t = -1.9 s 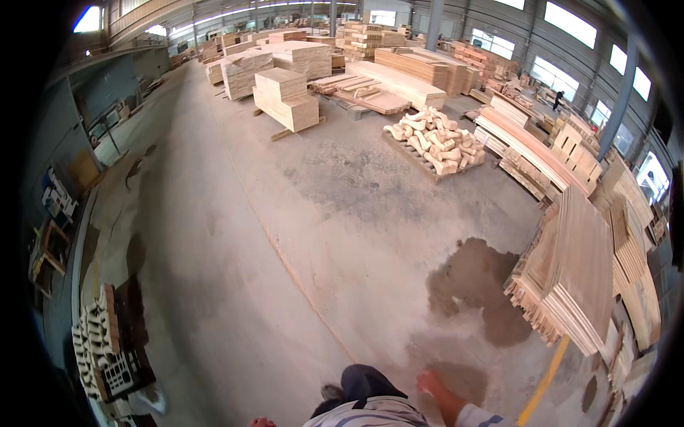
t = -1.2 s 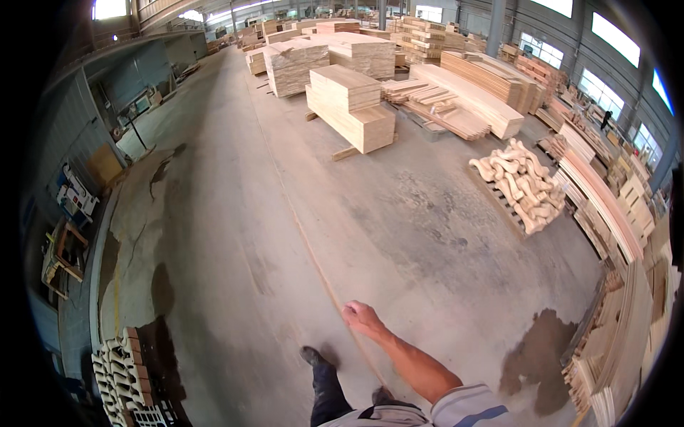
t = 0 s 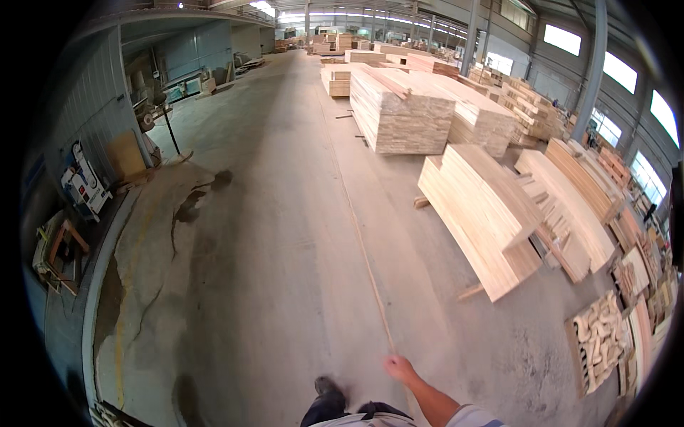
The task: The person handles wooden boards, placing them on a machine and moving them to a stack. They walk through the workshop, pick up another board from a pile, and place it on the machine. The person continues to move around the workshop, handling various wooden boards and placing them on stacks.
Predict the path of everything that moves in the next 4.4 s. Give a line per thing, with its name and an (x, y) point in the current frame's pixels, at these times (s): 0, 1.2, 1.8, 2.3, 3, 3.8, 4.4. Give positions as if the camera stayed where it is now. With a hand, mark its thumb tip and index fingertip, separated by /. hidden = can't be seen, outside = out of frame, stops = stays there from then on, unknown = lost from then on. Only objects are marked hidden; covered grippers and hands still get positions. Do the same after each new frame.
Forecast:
left hand: outside (219, 202)/(221, 204) (213, 156)/(215, 158) (209, 134)/(210, 136) (205, 125)/(206, 127) (194, 116)/(194, 117) (187, 111)/(187, 112)
right hand: (383, 362)/(384, 367) (318, 209)/(321, 210) (258, 125)/(258, 129) (271, 143)/(271, 144) (241, 106)/(241, 108) (225, 103)/(225, 105) (221, 103)/(221, 104)

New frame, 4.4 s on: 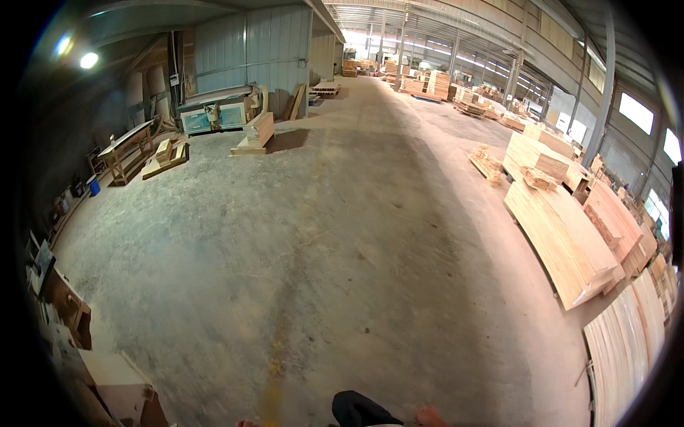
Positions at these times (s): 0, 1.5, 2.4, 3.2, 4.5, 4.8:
left hand: (249, 422)/(252, 424) (165, 242)/(165, 242) (155, 198)/(158, 198) (161, 164)/(161, 166) (176, 126)/(176, 128) (177, 129)/(177, 130)
right hand: (413, 410)/(413, 415) (238, 217)/(238, 221) (212, 183)/(212, 187) (205, 152)/(205, 154) (204, 129)/(204, 132) (206, 129)/(206, 131)

